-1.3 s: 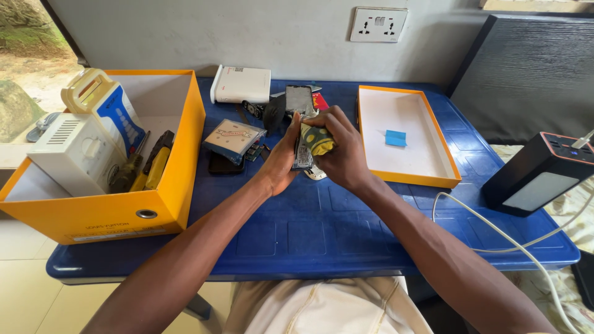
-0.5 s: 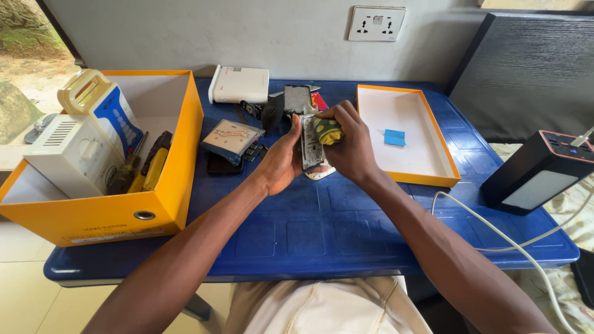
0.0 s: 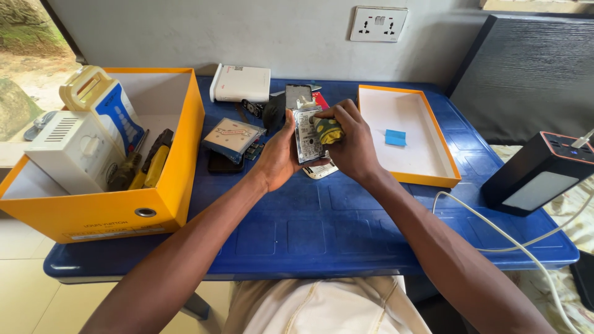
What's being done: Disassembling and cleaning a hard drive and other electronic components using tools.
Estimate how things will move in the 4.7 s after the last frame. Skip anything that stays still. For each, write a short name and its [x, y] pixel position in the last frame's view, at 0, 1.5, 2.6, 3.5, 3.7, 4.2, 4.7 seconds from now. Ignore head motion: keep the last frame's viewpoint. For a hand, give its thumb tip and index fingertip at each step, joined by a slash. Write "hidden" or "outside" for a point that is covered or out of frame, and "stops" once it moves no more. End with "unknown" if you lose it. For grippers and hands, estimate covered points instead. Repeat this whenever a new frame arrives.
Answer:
laptop hard drive with metal bracket: [309, 135] [299, 123] [289, 117] [286, 127] [298, 137] [289, 129] [285, 118]
yellow and green patterned cloth: [328, 131] [305, 147] [307, 153] [320, 141] [334, 123] [321, 135] [324, 133]
left hand: [286, 112]/[319, 116] [274, 106]/[314, 111] [261, 101]/[295, 97] [282, 109]/[293, 119] [297, 117]/[306, 126] [282, 110]/[294, 119] [279, 113]/[285, 107]
right hand: [330, 139]/[321, 116] [307, 154]/[297, 130] [312, 160]/[298, 137] [309, 148]/[303, 129] [321, 128]/[319, 110] [311, 145]/[309, 123] [320, 140]/[318, 118]

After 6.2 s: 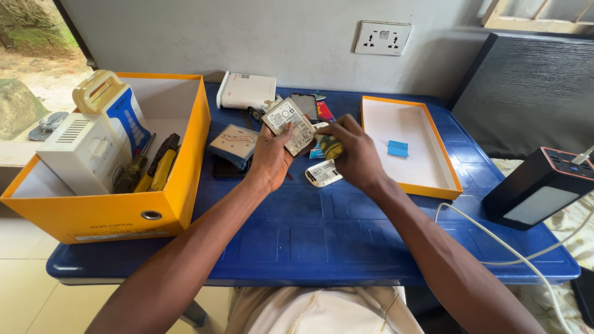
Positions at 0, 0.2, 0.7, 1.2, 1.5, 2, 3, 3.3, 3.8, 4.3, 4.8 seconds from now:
laptop hard drive with metal bracket: [290, 126] [289, 126] [288, 128] [283, 126] [282, 129] [279, 134] [290, 138] [294, 138] [297, 137] [301, 137] [301, 147]
yellow and green patterned cloth: [331, 148] [321, 155] [333, 146] [328, 145] [316, 152] [314, 159] [306, 166] [308, 165] [307, 160] [303, 166] [312, 153]
left hand: [290, 123]/[294, 110] [289, 124]/[290, 109] [292, 122]/[297, 115] [290, 116]/[289, 114] [291, 119]/[290, 117] [284, 118]/[291, 122] [261, 106]/[299, 105] [266, 106]/[306, 104] [276, 109]/[310, 108] [282, 111]/[322, 117] [291, 122]/[317, 124]
right hand: [334, 151]/[319, 130] [328, 160]/[311, 139] [333, 150]/[323, 130] [316, 148]/[324, 129] [314, 162]/[312, 135] [309, 166]/[304, 141] [305, 175]/[298, 150] [313, 175]/[299, 148] [309, 170]/[300, 140] [312, 173]/[295, 146] [308, 159]/[306, 134]

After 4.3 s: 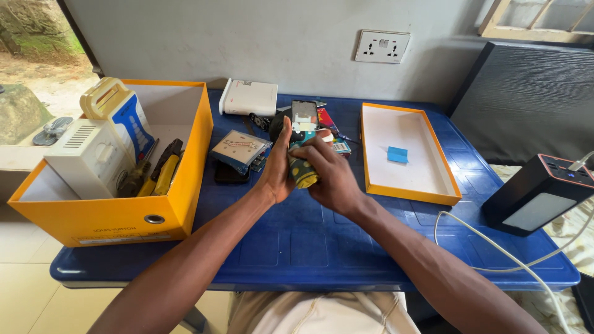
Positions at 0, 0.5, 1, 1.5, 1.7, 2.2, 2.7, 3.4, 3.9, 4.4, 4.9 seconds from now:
laptop hard drive with metal bracket: [300, 145] [300, 154] [303, 157] [303, 158] [304, 156] [303, 156] [298, 154] [309, 157] stops
yellow and green patterned cloth: [303, 173] [311, 160] [322, 149] [317, 153] [315, 156] [323, 153] [314, 162] [334, 153] [336, 152] [332, 153] [338, 148]
left hand: [282, 119]/[321, 125] [290, 129]/[316, 131] [291, 127]/[314, 128] [299, 131]/[322, 139] [297, 128]/[318, 127] [303, 130]/[314, 122] [294, 126]/[311, 124] [324, 167]/[328, 144] [321, 164]/[326, 146] [320, 161]/[324, 143] [317, 162]/[325, 149]
right hand: [311, 179]/[294, 153] [307, 166]/[305, 142] [320, 158]/[320, 134] [320, 155]/[308, 129] [320, 160]/[307, 136] [324, 156]/[312, 130] [318, 167]/[304, 143] [322, 159]/[321, 136] [327, 153]/[323, 134] [324, 158]/[319, 136] [335, 151]/[329, 131]

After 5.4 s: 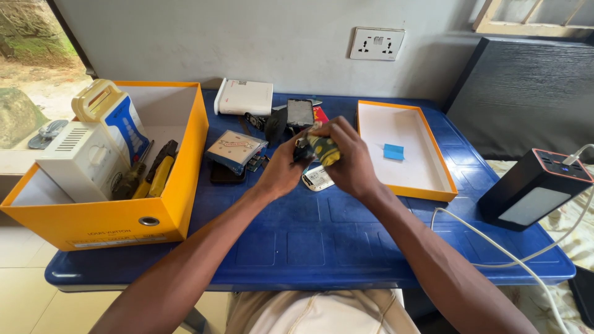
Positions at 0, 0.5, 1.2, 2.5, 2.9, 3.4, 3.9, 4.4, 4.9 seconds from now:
laptop hard drive with metal bracket: [302, 152] [303, 155] [303, 157] [303, 160] [304, 161] [303, 157] [299, 155] [293, 159] [289, 159]
yellow and green patterned cloth: [323, 149] [322, 151] [316, 156] [332, 150] [340, 150] [337, 150] [343, 145] [337, 148] [340, 135]
left hand: [314, 156]/[317, 128] [314, 159]/[319, 138] [314, 165]/[319, 154] [313, 159]/[319, 143] [315, 159]/[318, 142] [313, 156]/[314, 140] [308, 143]/[308, 133] [299, 130]/[318, 147] [279, 116]/[329, 149]
right hand: [322, 153]/[315, 132] [316, 155]/[311, 132] [318, 161]/[304, 135] [326, 152]/[319, 132] [335, 149]/[328, 134] [330, 153]/[322, 132] [332, 145]/[326, 127] [325, 150]/[321, 127] [331, 143]/[329, 119]

